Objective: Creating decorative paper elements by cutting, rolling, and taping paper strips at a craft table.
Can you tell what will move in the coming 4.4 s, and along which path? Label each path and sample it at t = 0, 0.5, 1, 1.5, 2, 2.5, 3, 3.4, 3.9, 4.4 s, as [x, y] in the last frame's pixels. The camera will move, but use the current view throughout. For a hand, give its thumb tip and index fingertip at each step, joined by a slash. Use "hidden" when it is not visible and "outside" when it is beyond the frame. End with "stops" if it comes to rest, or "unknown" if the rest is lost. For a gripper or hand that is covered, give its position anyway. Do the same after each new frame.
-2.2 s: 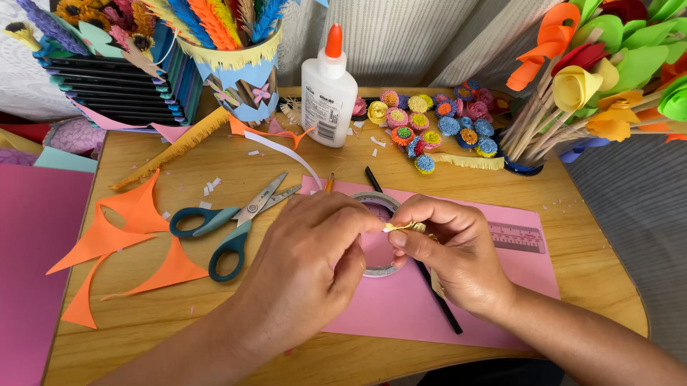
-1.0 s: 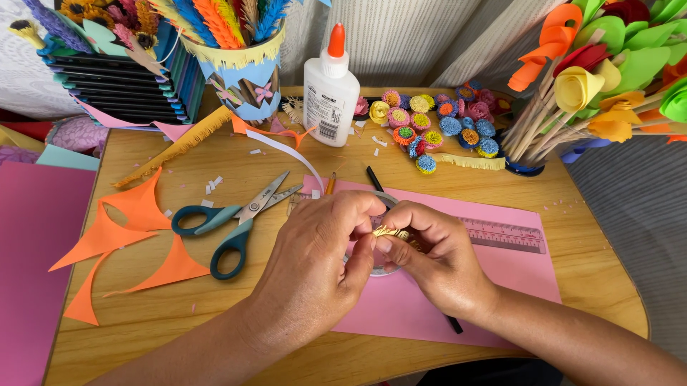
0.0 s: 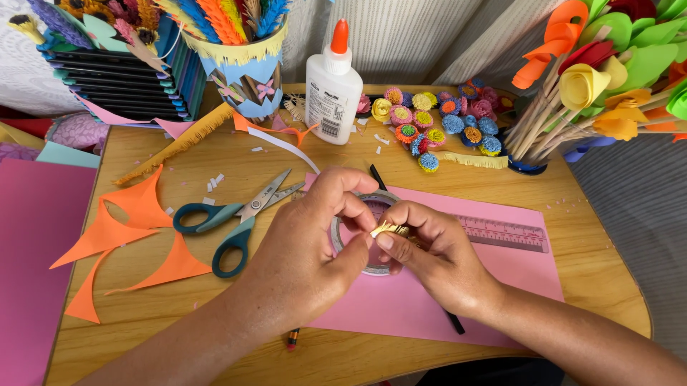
pale yellow fringed paper strip: [393, 228] [396, 234] [396, 231] [393, 226] [393, 228] [393, 233] [403, 215] [402, 223] [401, 227] [400, 229]
left hand: [365, 239]/[376, 192] [369, 241]/[373, 199] [366, 239]/[375, 203] [358, 230]/[367, 192] [361, 237]/[371, 192] [371, 237]/[376, 199] [379, 231]/[368, 233] [377, 228]/[375, 227] [370, 226]/[369, 233] [371, 231]/[370, 230]
right hand: [378, 237]/[378, 244] [380, 242]/[384, 242] [376, 237]/[379, 240] [382, 237]/[377, 236] [380, 238]/[379, 241] [383, 245]/[377, 242] [399, 230]/[393, 218] [397, 236]/[390, 230] [395, 239]/[391, 235] [394, 241]/[389, 237]

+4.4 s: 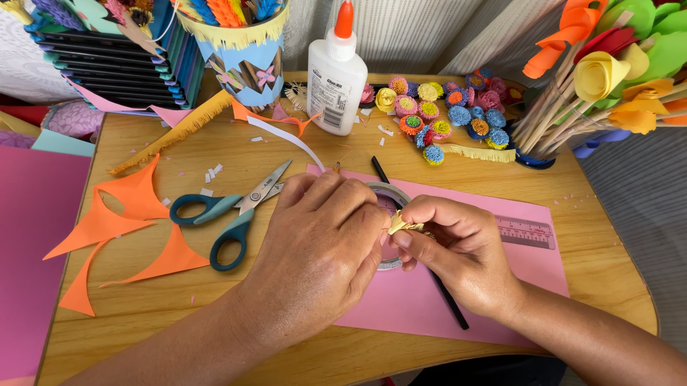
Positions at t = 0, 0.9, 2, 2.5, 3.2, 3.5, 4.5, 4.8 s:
pale yellow fringed paper strip: [406, 225] [422, 185] [432, 203] hidden hidden hidden hidden hidden
roll of white double-sided tape: [382, 226] [382, 226] [380, 233] [381, 233] [381, 232] [373, 226] [389, 223] [409, 245]
teal-handled scissors: [238, 205] [238, 205] [238, 205] [238, 205] [238, 205] [234, 210] [191, 205] [269, 217]
left hand: [376, 227]/[375, 226] [244, 150]/[254, 164] [342, 222]/[327, 216] [341, 204]/[334, 197] [304, 204]/[301, 194] [216, 235]/[205, 219] [156, 237]/[142, 226] [211, 258]/[265, 205]
right hand: [399, 238]/[394, 233] [418, 185]/[415, 168] [419, 186]/[418, 169] [421, 207]/[408, 174] [403, 254]/[387, 183] [396, 246]/[382, 188] [403, 243]/[399, 191] [399, 258]/[394, 203]

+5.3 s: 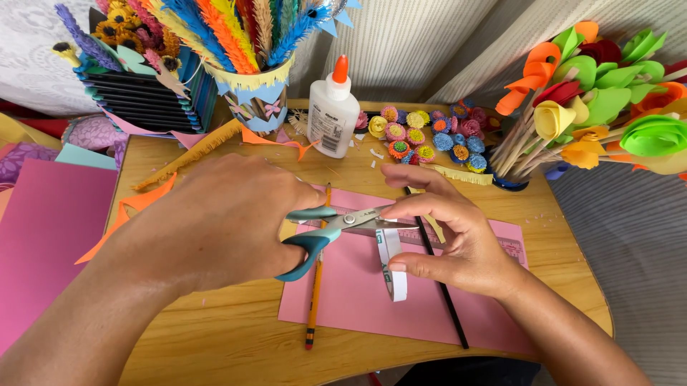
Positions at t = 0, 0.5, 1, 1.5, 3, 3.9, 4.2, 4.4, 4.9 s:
pale yellow fringed paper strip: [432, 222] [432, 222] [432, 222] [432, 222] [432, 222] [432, 222] [432, 222] [432, 222] [426, 201]
roll of white double-sided tape: [391, 258] [396, 260] [396, 261] [399, 261] [370, 268] stops
teal-handled scissors: [334, 226] [346, 225] [346, 225] [339, 229] [245, 207] stops
small piece of white tape: hidden hidden hidden [396, 218] [371, 204] [361, 208] [358, 210] stops
left hand: [290, 248]/[281, 245] [304, 244]/[292, 245] [299, 242]/[285, 243] [293, 251]/[281, 244] [361, 203]/[364, 204] [351, 210]/[354, 214] [347, 212]/[350, 214] [344, 212]/[347, 217] [349, 219]/[353, 218]
right hand: [392, 265]/[386, 219] [396, 265]/[392, 221] [398, 264]/[391, 220] [398, 259]/[399, 219] [388, 263]/[372, 194] [441, 189]/[431, 180] [440, 193]/[436, 184] [430, 201]/[437, 200] [438, 222]/[446, 212]

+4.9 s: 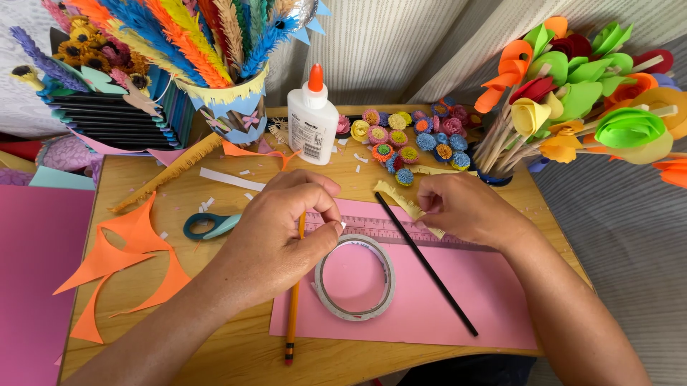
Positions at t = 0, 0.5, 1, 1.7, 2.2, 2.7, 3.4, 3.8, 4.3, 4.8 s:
pale yellow fringed paper strip: [409, 207] [408, 204] [406, 201] [362, 214] [352, 197] [370, 216] [367, 208] stops
small piece of white tape: [342, 224] [344, 226] [350, 231] [389, 261] [379, 242] [375, 242] hidden hidden [381, 248] [382, 249]
left hand: [334, 228]/[338, 228] [333, 228]/[337, 229] [337, 234]/[342, 237] [390, 258]/[389, 265] [374, 244]/[377, 246] [364, 252]/[364, 250] [368, 247]/[366, 245] stops
right hand: [426, 222]/[433, 212] [429, 208]/[424, 211] [411, 204]/[414, 190] [381, 234]/[390, 219] [386, 247]/[392, 208] [389, 244]/[376, 224] [389, 244]/[374, 226] [388, 239]/[376, 233] [386, 242]/[376, 227] [387, 243]/[376, 225]

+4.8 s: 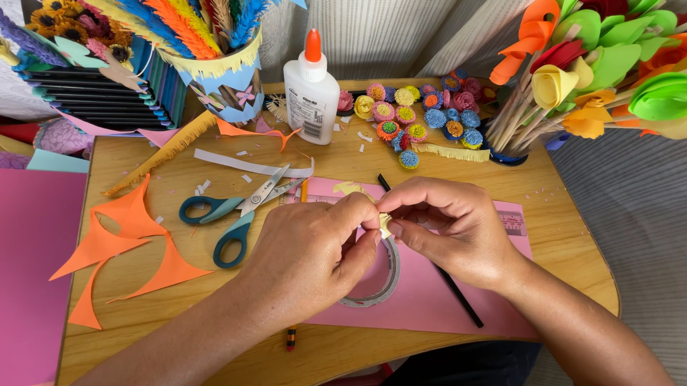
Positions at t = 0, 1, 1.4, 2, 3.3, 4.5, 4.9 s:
pale yellow fringed paper strip: [363, 192] [368, 185] [376, 187] [348, 172] [347, 176] [337, 180] [333, 182]
left hand: [373, 231]/[366, 231] [361, 236]/[369, 227] [378, 255]/[384, 225] [368, 206]/[369, 207] [360, 210]/[358, 216] [366, 205]/[369, 199] [366, 205]/[373, 198]
right hand: [390, 228]/[378, 209] [387, 226]/[385, 195] [389, 219]/[402, 165] [367, 220]/[391, 154] [366, 219]/[363, 216] [370, 219]/[366, 221] [372, 216]/[373, 216]

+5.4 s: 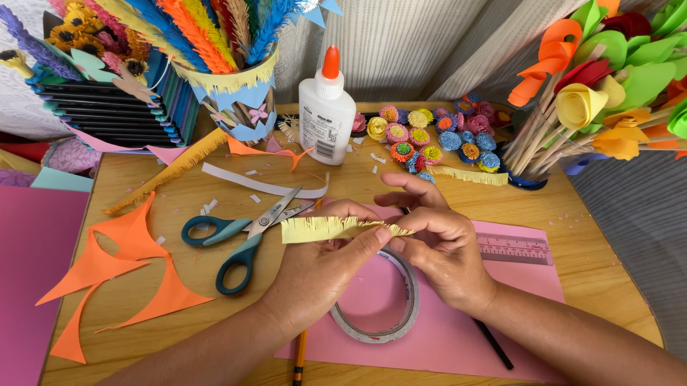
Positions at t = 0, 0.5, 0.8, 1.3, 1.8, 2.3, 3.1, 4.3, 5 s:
pale yellow fringed paper strip: [343, 227] [332, 226] [332, 233] [328, 228] [338, 243] [342, 255] [350, 269] [347, 264] [309, 216]
left hand: [385, 230]/[379, 229] [378, 222]/[376, 220] [380, 226]/[380, 223] [371, 212]/[374, 217] [383, 228]/[385, 233] [389, 235]/[390, 242] [397, 243]/[402, 241] [395, 243]/[401, 247] [360, 198]/[361, 208]
right hand: [391, 239]/[390, 241] [389, 236]/[386, 237] [388, 240]/[383, 239] [391, 238]/[388, 226] [391, 239]/[387, 226] [409, 242]/[405, 232] [403, 246]/[398, 236] [406, 242]/[400, 239] [433, 185]/[423, 182]

